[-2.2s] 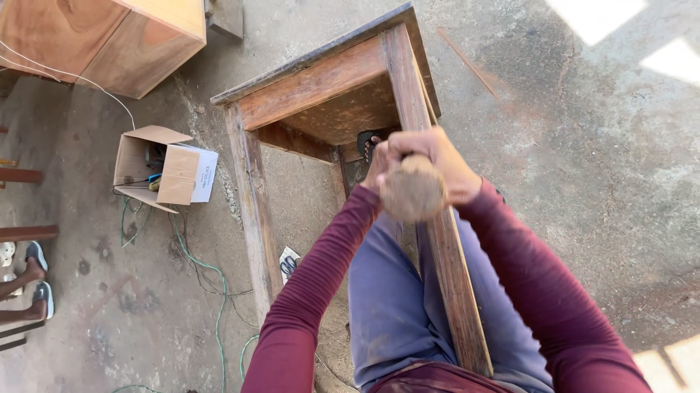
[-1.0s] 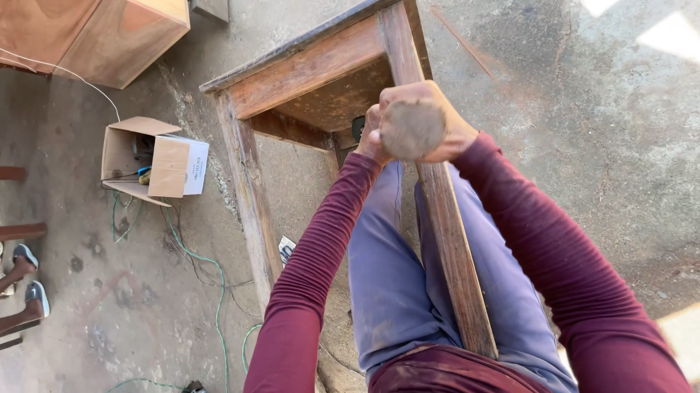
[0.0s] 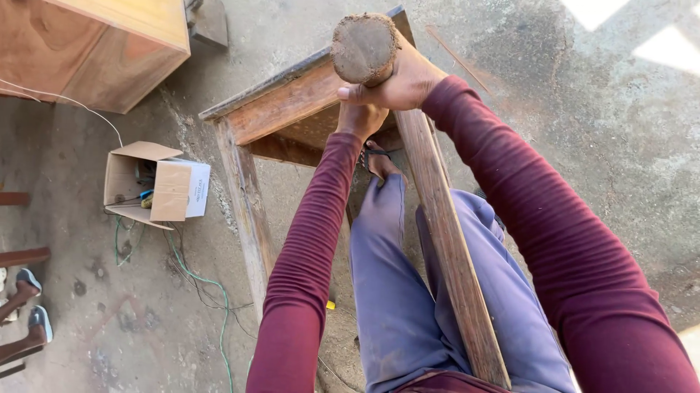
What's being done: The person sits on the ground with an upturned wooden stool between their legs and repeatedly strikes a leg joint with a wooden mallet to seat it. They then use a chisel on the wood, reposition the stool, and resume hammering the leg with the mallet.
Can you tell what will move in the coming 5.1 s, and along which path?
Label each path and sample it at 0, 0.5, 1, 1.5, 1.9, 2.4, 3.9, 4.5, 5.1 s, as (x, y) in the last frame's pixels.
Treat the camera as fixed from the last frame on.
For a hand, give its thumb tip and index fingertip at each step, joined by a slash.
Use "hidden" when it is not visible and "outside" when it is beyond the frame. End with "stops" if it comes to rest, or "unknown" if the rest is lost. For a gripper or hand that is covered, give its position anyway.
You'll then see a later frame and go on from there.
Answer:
large chisel with wooden handle: (369, 61) (400, 107) (437, 218) (436, 310) (503, 266) outside (288, 186) (294, 119) (305, 163)
left hand: (386, 92)/(387, 85) (408, 103)/(407, 95) (430, 211)/(422, 198) (437, 302)/(433, 279) (426, 306)/(422, 292) (422, 371)/(442, 350) (319, 153)/(319, 153) (330, 96)/(330, 99) (347, 148)/(342, 146)
right hand: (341, 98)/(342, 46) (362, 119)/(368, 105) (389, 250)/(410, 236) (389, 354)/(411, 343) (461, 285)/(456, 295) outside (425, 206)/(427, 189) (434, 194)/(435, 179) (431, 191)/(431, 178)

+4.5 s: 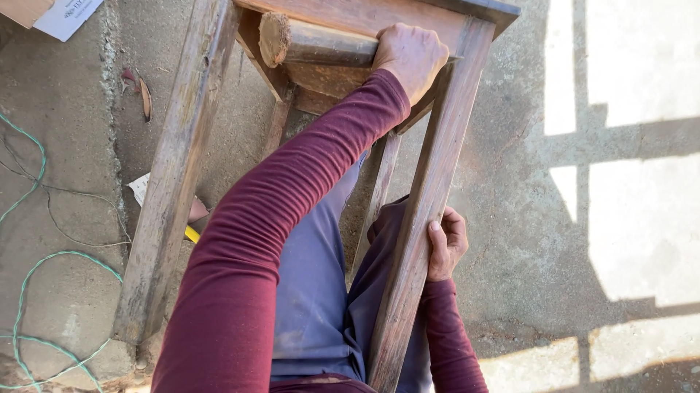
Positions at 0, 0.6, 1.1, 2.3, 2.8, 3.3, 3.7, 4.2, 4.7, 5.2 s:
large chisel with wooden handle: (359, 48) (339, 107) (316, 133) hidden hidden hidden (373, 109) (338, 206) (321, 174) (340, 133)
left hand: (415, 60)/(413, 63) (394, 126)/(392, 121) (382, 142)/(374, 140) unknown
right hand: (436, 222)/(441, 208) (436, 218)/(439, 205) (440, 216)/(442, 205) (440, 212)/(443, 201) stops

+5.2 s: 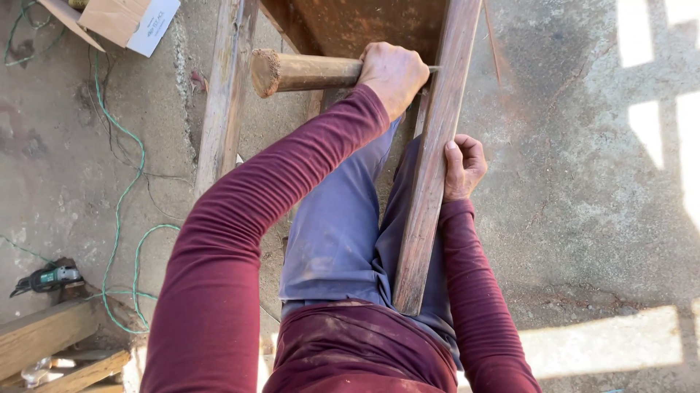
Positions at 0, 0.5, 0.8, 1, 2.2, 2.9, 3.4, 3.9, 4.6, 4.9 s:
large chisel with wooden handle: (341, 73) (320, 164) (305, 210) (307, 122) (313, 219) (275, 207) (317, 125) (308, 119) (318, 126) (317, 121)
left hand: (397, 83)/(399, 76) (381, 168)/(378, 161) (366, 207)/(362, 204) (372, 132)/(371, 128) (373, 228)/(370, 222) (341, 229)/(348, 212) (343, 183)/(344, 154) (352, 169)/(355, 148) (313, 178)/(318, 159) (310, 176)/(316, 157)
right hand: (451, 144)/(453, 140) (453, 146)/(453, 143) (453, 146)/(453, 144) (450, 146)/(450, 143) (449, 149)/(449, 146) (330, 210)/(353, 174) (330, 150)/(353, 142) (316, 85)/(336, 91) (350, 64)/(366, 75) (355, 64)/(374, 79)

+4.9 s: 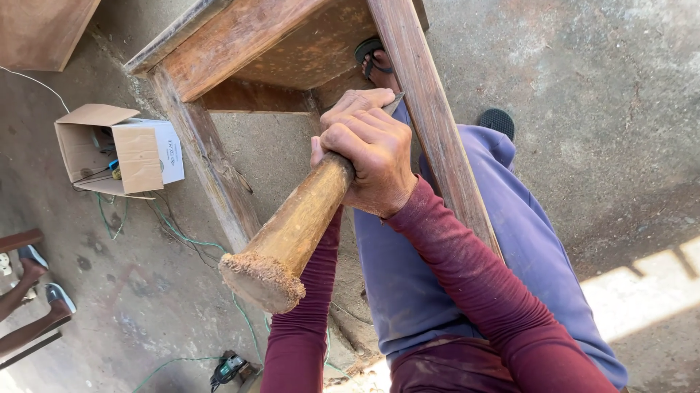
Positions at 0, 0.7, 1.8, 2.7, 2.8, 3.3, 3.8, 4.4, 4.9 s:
large chisel with wooden handle: (324, 188) (336, 205) (346, 218) (358, 252) (362, 256) (377, 273) (386, 297) (387, 296) (392, 295)
left hand: (355, 220)/(350, 201) (356, 222)/(353, 202) (356, 225)/(355, 202) (363, 227)/(365, 202) (364, 227)/(366, 202) (429, 208)/(431, 171) (432, 210)/(434, 172) (364, 220)/(390, 231) (427, 238)/(440, 175)
right hand: (311, 147)/(334, 149) (328, 169)/(346, 168) (339, 175)/(366, 175) (345, 228)/(371, 217) (347, 230)/(375, 224) (361, 246)/(380, 241) (366, 252)/(384, 253) stops

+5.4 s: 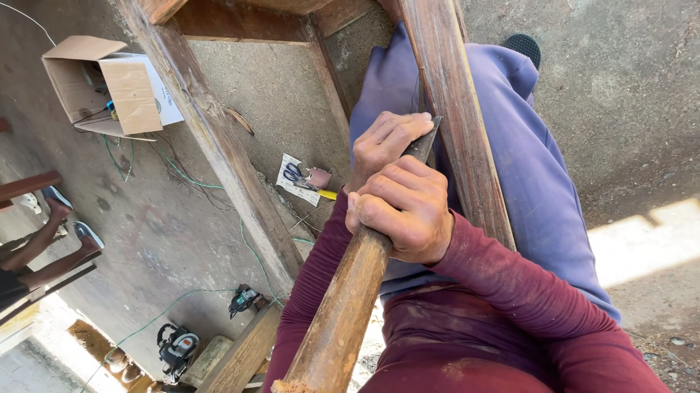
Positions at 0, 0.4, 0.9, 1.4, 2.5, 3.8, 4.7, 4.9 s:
large chisel with wooden handle: (369, 251) (361, 231) (363, 241) (369, 264) (394, 303) (380, 303) (368, 292) (377, 301)
left hand: (414, 165)/(420, 114) (399, 173)/(416, 100) (410, 165)/(422, 99) (410, 191)/(422, 124) (435, 189)/(436, 170) (426, 222)/(427, 186) (364, 265)/(418, 188) (395, 264)/(426, 207)
right hand: (344, 208)/(361, 206) (335, 188)/(358, 192) (341, 194)/(362, 201) (347, 224)/(362, 227) (367, 265)/(380, 262) (357, 282)/(377, 273) (349, 267)/(367, 255) (361, 283)/(374, 274)

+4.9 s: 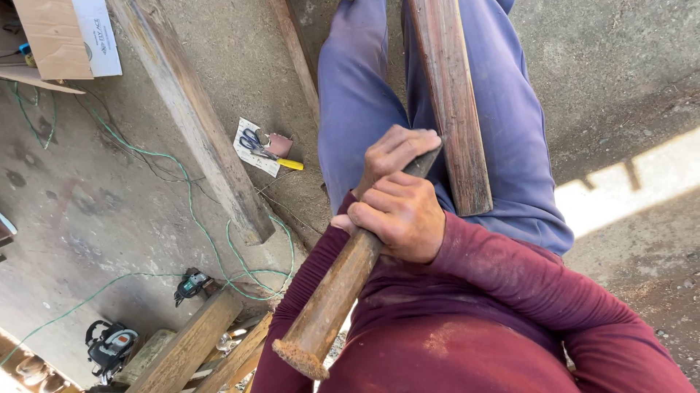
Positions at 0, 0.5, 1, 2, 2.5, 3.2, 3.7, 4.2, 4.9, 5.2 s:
large chisel with wooden handle: (363, 247) (373, 295) (323, 162) (358, 282) (332, 198) (366, 216) (402, 302) (357, 213) (358, 178) (361, 179)
left hand: (385, 207)/(418, 156) (425, 215)/(437, 193) (328, 111)/(377, 62) (363, 255)/(407, 229) (337, 205)/(369, 197) (346, 183)/(386, 165) (436, 215)/(442, 197) (325, 180)/(346, 183) (382, 126)/(402, 71) (389, 127)/(405, 71)
right hand: (347, 229)/(361, 220) (349, 276)/(369, 265) (300, 150)/(328, 138) (337, 269)/(356, 261) (298, 191)/(330, 181) (335, 190)/(358, 184) (364, 283)/(385, 277) (315, 195)/(345, 187) (316, 159)/(344, 147) (319, 159)/(347, 149)

